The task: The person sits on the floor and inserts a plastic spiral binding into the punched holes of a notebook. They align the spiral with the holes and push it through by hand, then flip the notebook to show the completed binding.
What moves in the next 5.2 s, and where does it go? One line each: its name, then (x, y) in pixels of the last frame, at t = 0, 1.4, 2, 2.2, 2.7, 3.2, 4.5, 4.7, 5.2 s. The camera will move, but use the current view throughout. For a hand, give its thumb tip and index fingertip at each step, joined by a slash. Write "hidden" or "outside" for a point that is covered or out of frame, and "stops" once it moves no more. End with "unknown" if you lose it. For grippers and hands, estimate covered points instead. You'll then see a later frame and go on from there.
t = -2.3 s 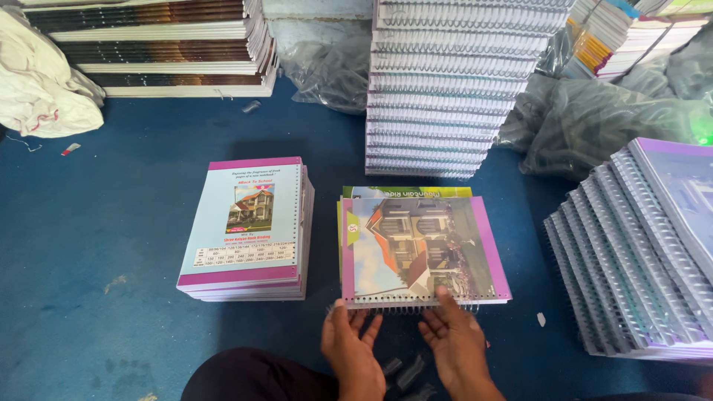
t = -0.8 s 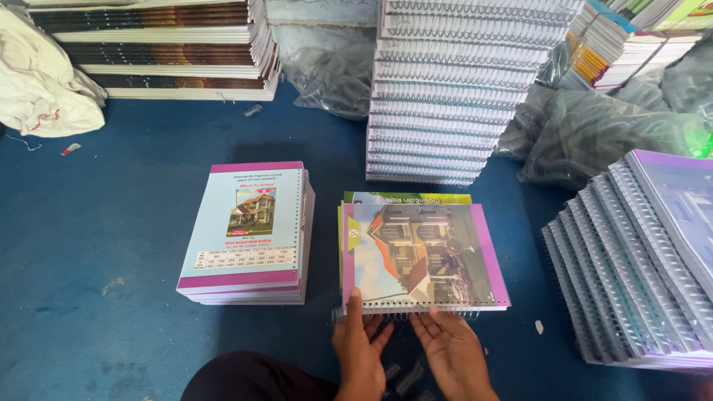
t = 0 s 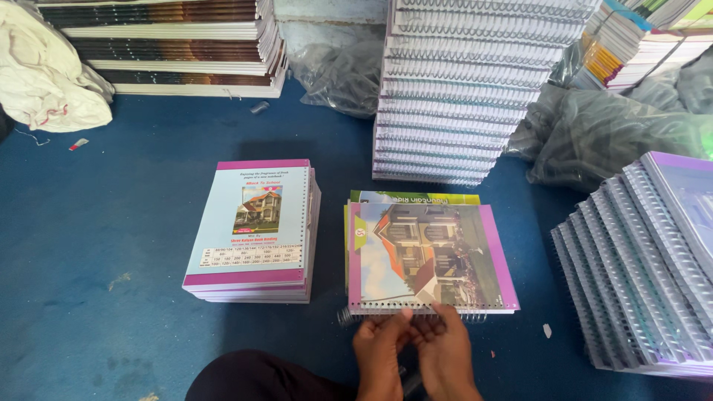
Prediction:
left hand: (404, 309)/(398, 310) (360, 301)/(364, 308) (350, 293)/(356, 309) (344, 290)/(357, 300) (359, 302)/(360, 305) (390, 308)/(383, 302) (341, 304)/(360, 297) (347, 304)/(357, 299) (359, 293)/(366, 304)
right hand: (441, 304)/(428, 302) (450, 307)/(443, 305) (433, 309)/(428, 304) (417, 309)/(421, 297) (430, 301)/(428, 297) (415, 295)/(412, 304) (488, 300)/(471, 299) (486, 290)/(467, 304) (440, 299)/(429, 295)

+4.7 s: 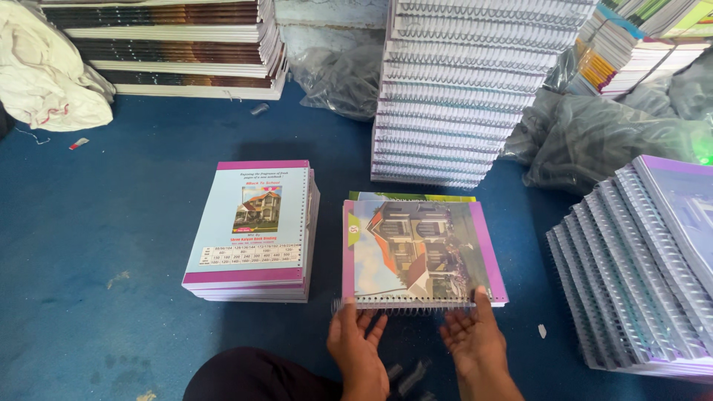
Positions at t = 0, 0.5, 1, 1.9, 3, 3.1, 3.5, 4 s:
left hand: (345, 303)/(355, 298) (357, 292)/(364, 303) (349, 295)/(360, 302) (388, 299)/(386, 312) (339, 299)/(346, 301) (340, 292)/(349, 305) (354, 301)/(358, 307) (363, 297)/(371, 300)
right hand: (482, 291)/(464, 305) (437, 299)/(426, 296) (432, 306)/(429, 300) (441, 303)/(441, 305) (471, 297)/(457, 304) (455, 299)/(439, 302) (413, 295)/(416, 303) (418, 293)/(413, 303)

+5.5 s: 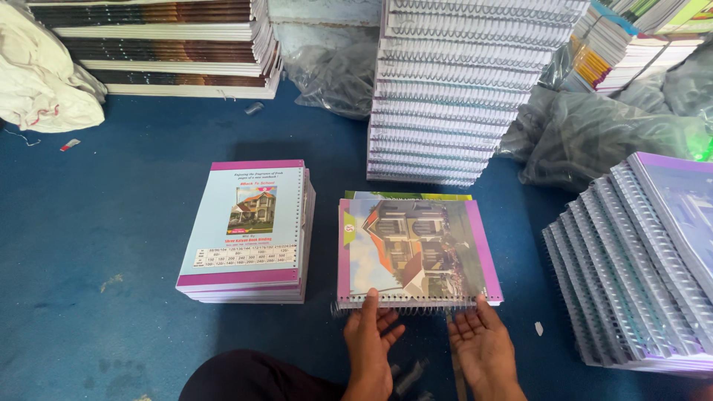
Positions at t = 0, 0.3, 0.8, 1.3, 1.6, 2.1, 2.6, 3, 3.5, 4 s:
left hand: (370, 293)/(382, 300) (354, 303)/(357, 298) (346, 293)/(352, 305) (352, 287)/(356, 302) (377, 294)/(370, 294) (385, 293)/(383, 299) (357, 287)/(360, 308) (358, 286)/(364, 305) (354, 294)/(360, 298) (351, 283)/(359, 302)
right hand: (482, 300)/(473, 307) (481, 289)/(470, 307) (420, 303)/(421, 295) (405, 303)/(412, 292) (414, 293)/(408, 293) (441, 298)/(434, 295) (478, 299)/(473, 298) (482, 297)/(475, 301) (490, 293)/(472, 306) (443, 296)/(434, 289)

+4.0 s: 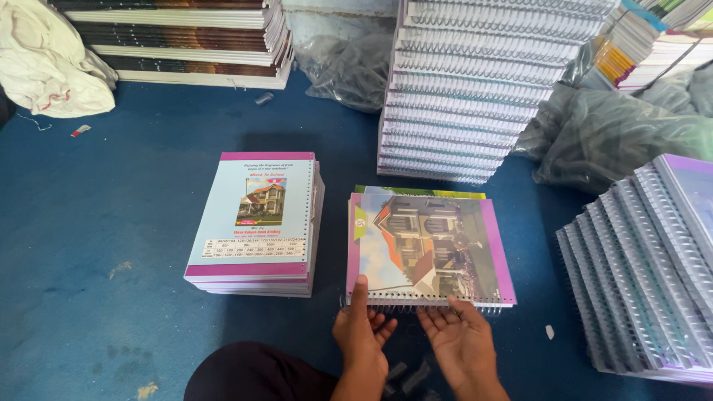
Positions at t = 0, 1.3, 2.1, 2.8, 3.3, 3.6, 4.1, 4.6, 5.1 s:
left hand: (361, 282)/(368, 301) (411, 302)/(395, 295) (366, 291)/(371, 302) (365, 290)/(367, 310) (355, 287)/(364, 304) (352, 296)/(359, 291) (352, 292)/(370, 300) (379, 289)/(374, 301) (410, 302)/(398, 294)
right hand: (455, 298)/(446, 290) (434, 291)/(426, 298) (492, 295)/(479, 300) (509, 307)/(505, 310) (485, 301)/(456, 308) (422, 298)/(420, 295) (408, 297)/(411, 296) (432, 300)/(434, 303) (452, 294)/(447, 302)

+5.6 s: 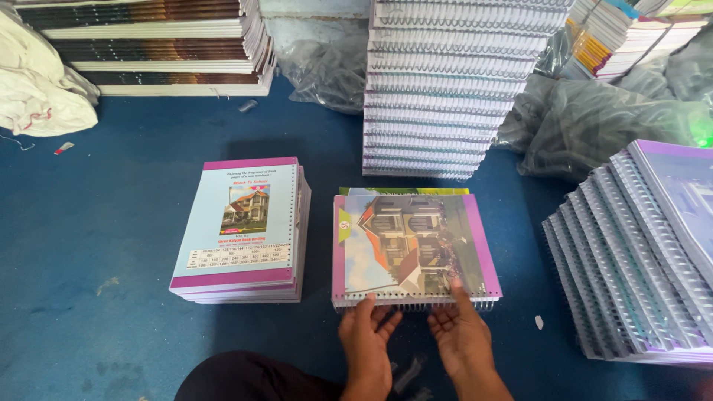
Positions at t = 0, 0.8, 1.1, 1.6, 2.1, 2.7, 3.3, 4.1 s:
left hand: (369, 296)/(374, 295) (355, 290)/(355, 305) (337, 300)/(342, 296) (353, 299)/(359, 298) (349, 299)/(351, 301) (350, 300)/(345, 299) (343, 291)/(356, 307) (350, 293)/(369, 298)
right hand: (457, 287)/(448, 293) (478, 293)/(465, 290) (464, 288)/(457, 303) (456, 285)/(450, 301) (462, 290)/(454, 301) (495, 295)/(488, 297) (501, 287)/(479, 283) (476, 284)/(462, 296)

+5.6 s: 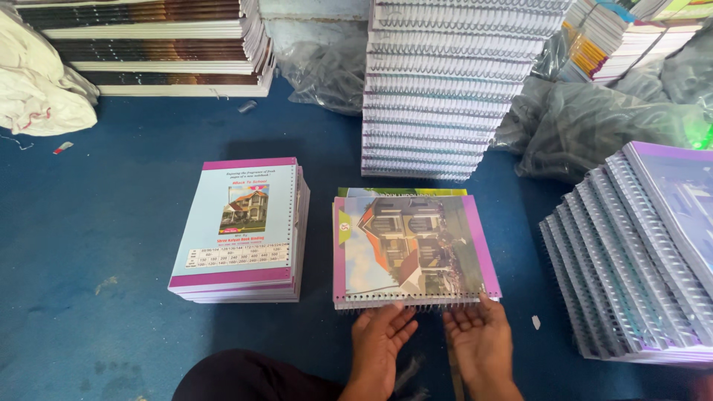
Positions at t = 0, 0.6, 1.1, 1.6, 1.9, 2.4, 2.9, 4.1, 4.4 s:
purple-edged notebook with house picture cover: (414, 248) (417, 248) (413, 249) (414, 246) (414, 247) (414, 248) (422, 257) (412, 306) (406, 304)
clear plastic spiral coil: (416, 307) (418, 308) (415, 309) (416, 306) (415, 306) (415, 306) (428, 317) (420, 277) (409, 277)
left hand: (394, 303)/(397, 299) (401, 310)/(399, 298) (413, 310)/(411, 307) (392, 295)/(396, 309) (401, 301)/(406, 310) (335, 313)/(321, 295) (332, 300)/(338, 271) (341, 296)/(328, 275) (350, 309)/(327, 279)
right hand: (486, 292)/(471, 293) (497, 283)/(481, 298) (469, 299)/(457, 297) (435, 290)/(433, 299) (439, 291)/(431, 308) (509, 323)/(518, 309) (502, 319)/(495, 280) (494, 293)/(496, 272) (463, 299)/(477, 281)

